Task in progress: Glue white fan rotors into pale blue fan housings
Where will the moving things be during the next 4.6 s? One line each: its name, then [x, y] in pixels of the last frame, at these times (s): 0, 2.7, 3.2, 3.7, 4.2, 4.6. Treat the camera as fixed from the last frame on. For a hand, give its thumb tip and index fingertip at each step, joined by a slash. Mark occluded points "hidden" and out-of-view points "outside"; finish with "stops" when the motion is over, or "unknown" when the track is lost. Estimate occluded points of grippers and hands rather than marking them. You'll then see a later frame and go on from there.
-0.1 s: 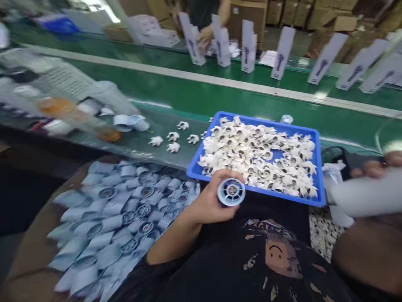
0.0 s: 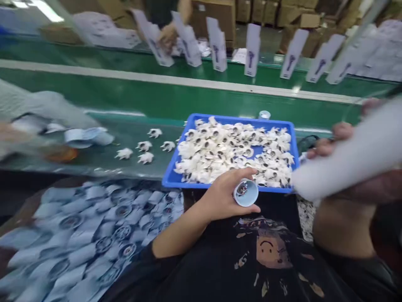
white glue dispenser with green cap: [358, 151] [398, 121] stops
pale blue fan housing: [246, 193] [211, 215] [244, 213] [263, 217] [252, 203] [254, 202]
white fan rotor: hidden [240, 192] [265, 199] [268, 184] [295, 184] [277, 175]
left hand: [257, 211]/[257, 176] [209, 253]/[232, 215] [220, 224]/[244, 202] [231, 207]/[251, 189] [260, 225]/[267, 189] [261, 196]/[265, 184]

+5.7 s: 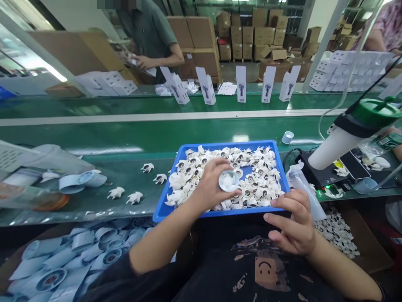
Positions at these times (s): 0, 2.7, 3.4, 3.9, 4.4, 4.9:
white glue dispenser with green cap: [340, 141] hidden [326, 153] [316, 161] [305, 168] [305, 168]
pale blue fan housing: [229, 180] [300, 139] stops
pale blue fan housing: hidden [236, 203] [265, 213] [250, 201] [171, 214] [138, 207]
left hand: [240, 189]/[232, 169] [248, 209]/[243, 192] [269, 215]/[271, 203] [254, 211]/[257, 188] [187, 216]/[179, 201] [146, 211]/[144, 204]

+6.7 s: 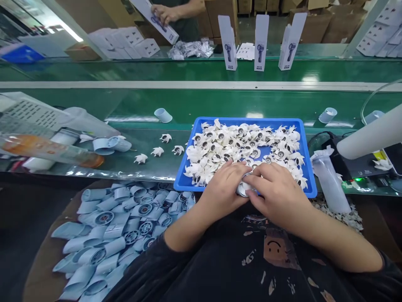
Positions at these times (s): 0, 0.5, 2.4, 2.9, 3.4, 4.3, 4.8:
white glue dispenser with green cap: [374, 136] [374, 136] hidden hidden [381, 129] hidden hidden
pale blue fan housing: [163, 115] [163, 115] [163, 115] [179, 102] [266, 188] [188, 162] [142, 166]
left hand: [251, 187]/[253, 172] [251, 184]/[251, 172] [167, 122]/[164, 119] [184, 112]/[172, 94] [280, 199]/[277, 173] [202, 165]/[194, 153] [155, 157]/[148, 160]
right hand: [250, 187]/[246, 182] [238, 184]/[241, 183] unknown

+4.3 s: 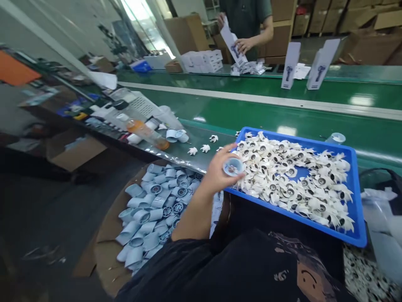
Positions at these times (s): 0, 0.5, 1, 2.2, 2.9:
pale blue fan housing: [232, 167] [190, 158] [222, 172] [306, 236] [363, 254]
white fan rotor: [193, 151] [193, 149] [227, 151] [323, 224] hidden
left hand: [244, 173]/[240, 160] [203, 153]/[197, 155] [232, 179]/[231, 163] [291, 235]/[295, 205] [315, 223]/[334, 214]

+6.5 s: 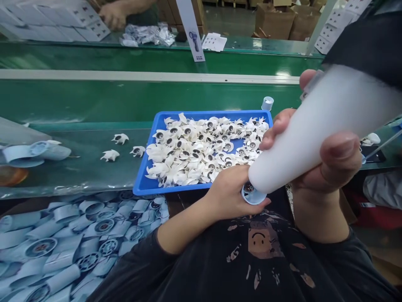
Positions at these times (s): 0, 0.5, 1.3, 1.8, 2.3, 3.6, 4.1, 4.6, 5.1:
white glue dispenser with green cap: [333, 122] hidden hidden [345, 128] stops
pale blue fan housing: [254, 192] [184, 182] [145, 164] [110, 171] [189, 200] [234, 184] [227, 179] [210, 155] [253, 143]
white fan rotor: [138, 151] [138, 151] [132, 147] [111, 155] [209, 166] hidden hidden [210, 153] [256, 142]
left hand: [267, 197]/[260, 182] [204, 183]/[195, 169] [153, 173]/[152, 163] [129, 163]/[130, 165] [185, 228]/[207, 190] [237, 183]/[244, 166] [231, 179]/[234, 163] [217, 163]/[213, 141] [253, 149]/[268, 133]

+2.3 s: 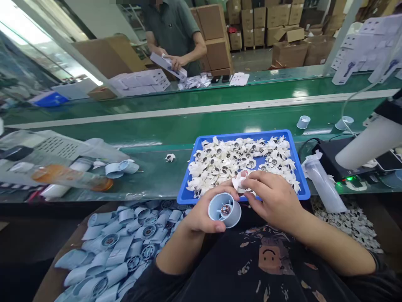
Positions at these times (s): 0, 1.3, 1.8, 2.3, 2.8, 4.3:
pale blue fan housing: [224, 210] [259, 198] [253, 193] [237, 171] [276, 160] [255, 122]
white fan rotor: [241, 180] hidden hidden [237, 169] [279, 159] [256, 120]
left hand: [223, 233]/[237, 202] [262, 197]/[268, 182] [256, 194]/[260, 178] [243, 179]/[239, 159] [275, 166]/[289, 151] [258, 125]/[260, 116]
right hand: [246, 190]/[241, 184] [259, 197]/[257, 194] [254, 194]/[252, 192] [299, 199]/[294, 200] [302, 202]/[298, 185] [321, 214]/[316, 211]

